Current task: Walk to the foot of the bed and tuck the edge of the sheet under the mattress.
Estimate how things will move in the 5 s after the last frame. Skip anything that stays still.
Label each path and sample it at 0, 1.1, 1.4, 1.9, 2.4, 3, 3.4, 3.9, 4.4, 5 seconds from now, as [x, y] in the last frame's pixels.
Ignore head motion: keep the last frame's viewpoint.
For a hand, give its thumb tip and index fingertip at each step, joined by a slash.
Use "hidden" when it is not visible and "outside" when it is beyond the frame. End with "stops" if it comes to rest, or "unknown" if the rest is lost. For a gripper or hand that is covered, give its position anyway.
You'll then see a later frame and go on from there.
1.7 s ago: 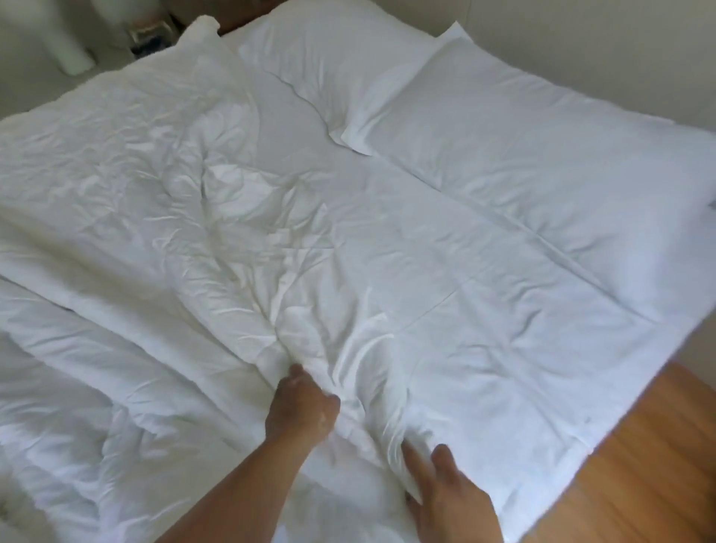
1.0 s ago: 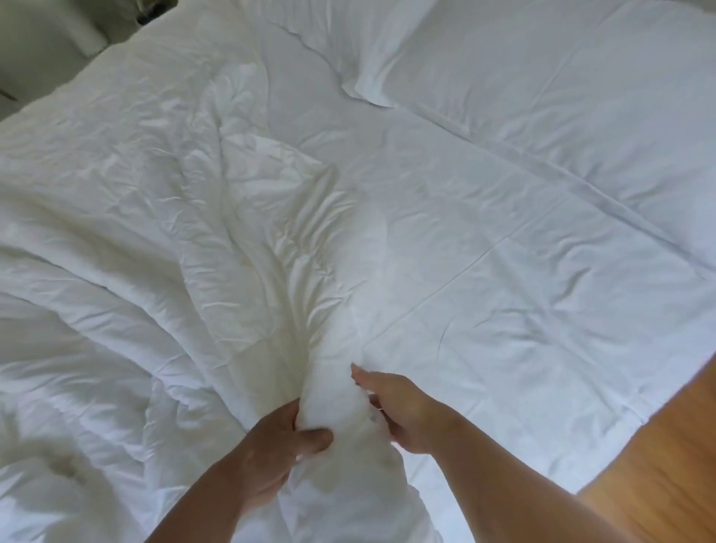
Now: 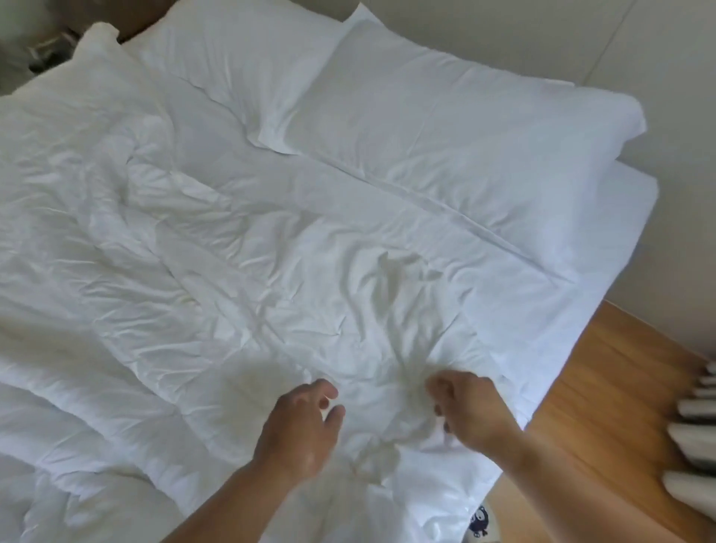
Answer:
white quilted duvet: [179, 325] [321, 284] [295, 246] [149, 232] [168, 197] [127, 198] [125, 199] [108, 182] [105, 191] [123, 185]
left hand: [340, 404]/[339, 394] [415, 283]/[411, 268] [458, 249]/[474, 238] [298, 251]/[280, 215] [280, 211]/[269, 195] [239, 215]/[217, 211] [243, 223]/[219, 215] [180, 192]/[156, 187] [180, 199]/[162, 200] [177, 191]/[153, 188]
right hand: [429, 384]/[431, 397] [493, 327]/[499, 301] [549, 313]/[563, 310] [386, 231]/[415, 212] [316, 174]/[327, 178] [218, 145]/[235, 139] [218, 122]/[232, 119] [226, 143]/[243, 152] [186, 120]/[200, 110] [211, 179]/[207, 159]

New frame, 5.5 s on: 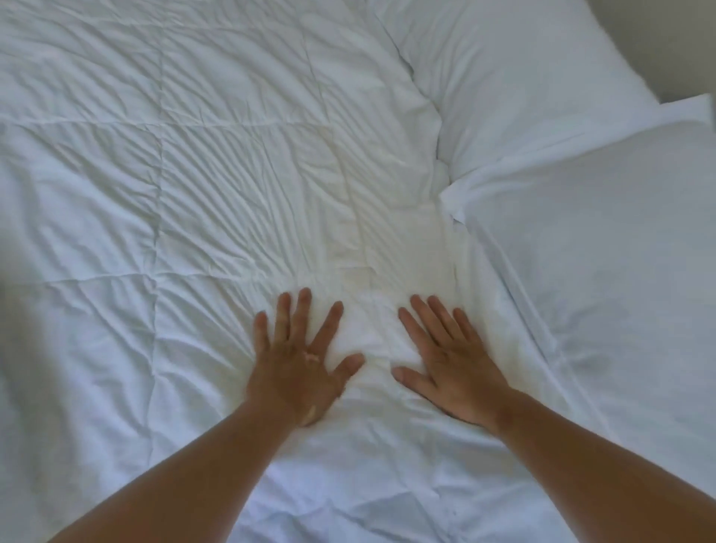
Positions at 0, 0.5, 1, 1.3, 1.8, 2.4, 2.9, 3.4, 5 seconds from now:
white quilted duvet: [201, 235] [243, 467] outside outside outside outside hidden [273, 263] [273, 263]
left hand: [359, 352]/[336, 300] outside outside outside outside outside unknown
right hand: [395, 366]/[403, 306] outside outside outside unknown

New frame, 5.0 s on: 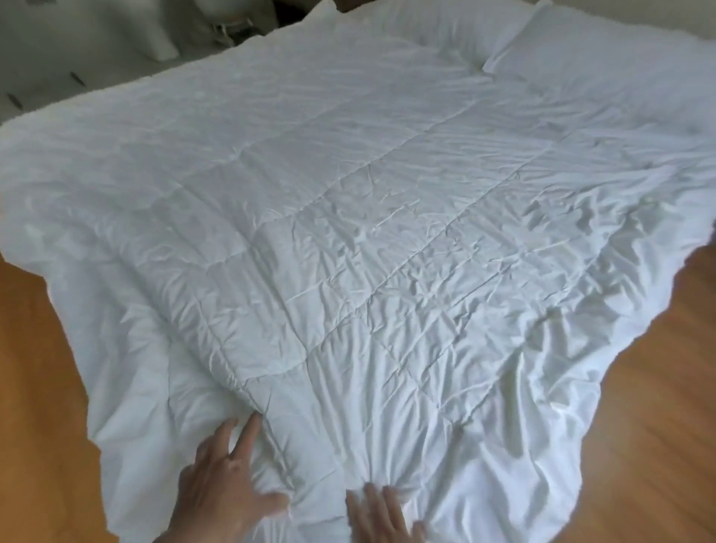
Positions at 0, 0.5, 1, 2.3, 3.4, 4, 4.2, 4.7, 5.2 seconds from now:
white quilted duvet: [347, 224] [338, 230] [305, 253] [231, 290] [219, 377] [241, 340] [235, 336] [212, 277] [170, 232]

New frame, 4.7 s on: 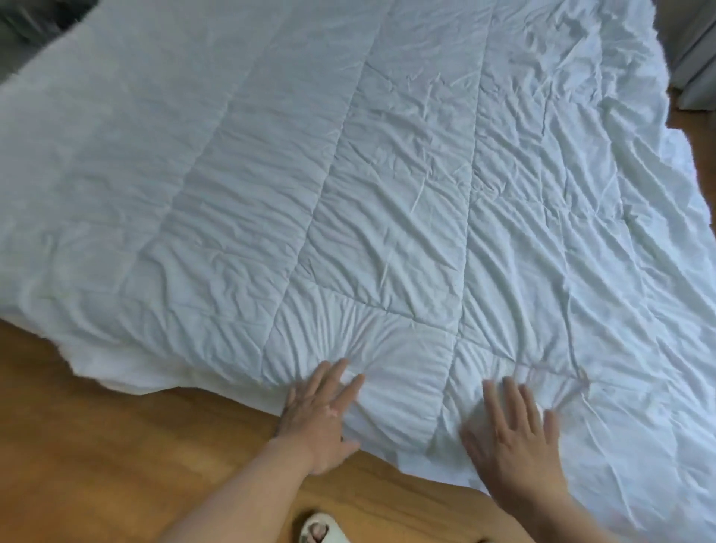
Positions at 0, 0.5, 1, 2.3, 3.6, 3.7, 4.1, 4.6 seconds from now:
white quilted duvet: [369, 179] [252, 187] [196, 157] [56, 110] [13, 105] [12, 104] outside outside
left hand: [362, 434]/[360, 368] [181, 317]/[194, 300] [130, 328]/[157, 305] outside outside outside outside outside
right hand: [463, 433]/[488, 396] [251, 344]/[270, 335] [240, 358]/[255, 352] outside/[11, 241] outside outside outside outside

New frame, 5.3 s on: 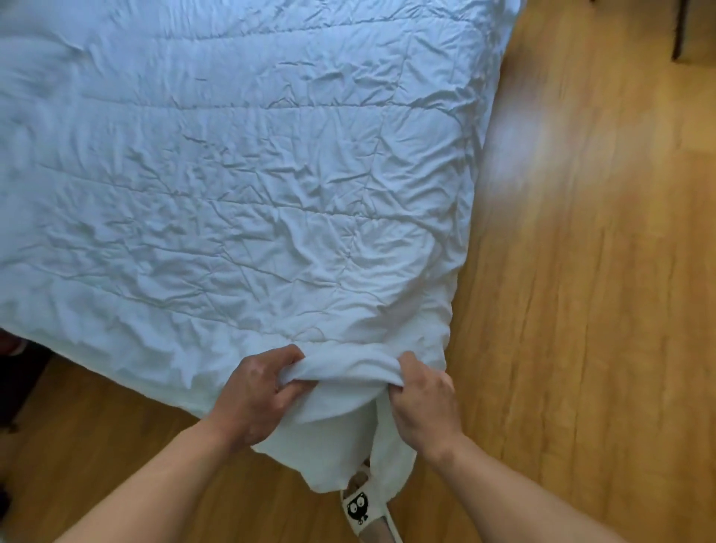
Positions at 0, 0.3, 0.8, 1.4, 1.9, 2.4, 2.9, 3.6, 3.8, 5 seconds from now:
white quilted duvet: [257, 190] [239, 195] [201, 184] [55, 70] outside outside outside outside outside [9, 187]
left hand: [313, 376]/[305, 374] [334, 369]/[329, 319] [267, 323]/[253, 328] [139, 204]/[111, 224] outside outside outside outside outside outside
right hand: [393, 373]/[394, 376] [342, 330]/[340, 338] [367, 367]/[359, 360] [203, 145]/[221, 88] unknown

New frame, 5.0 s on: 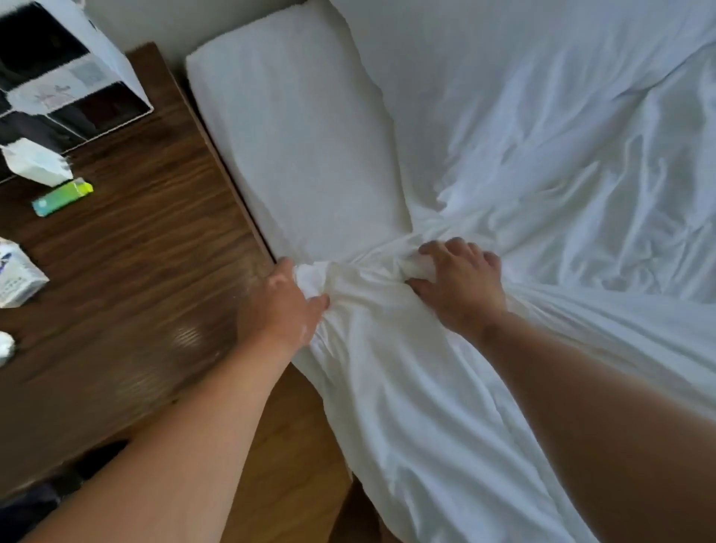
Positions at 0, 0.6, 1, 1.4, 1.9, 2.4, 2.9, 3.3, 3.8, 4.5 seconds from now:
white quilted duvet: [593, 313] [681, 416] outside outside outside outside outside outside outside outside
left hand: [328, 294]/[300, 276] [571, 506]/[584, 466] [644, 524]/[622, 495] outside outside outside outside outside outside outside
right hand: [409, 279]/[420, 254] outside outside outside outside outside outside outside outside outside

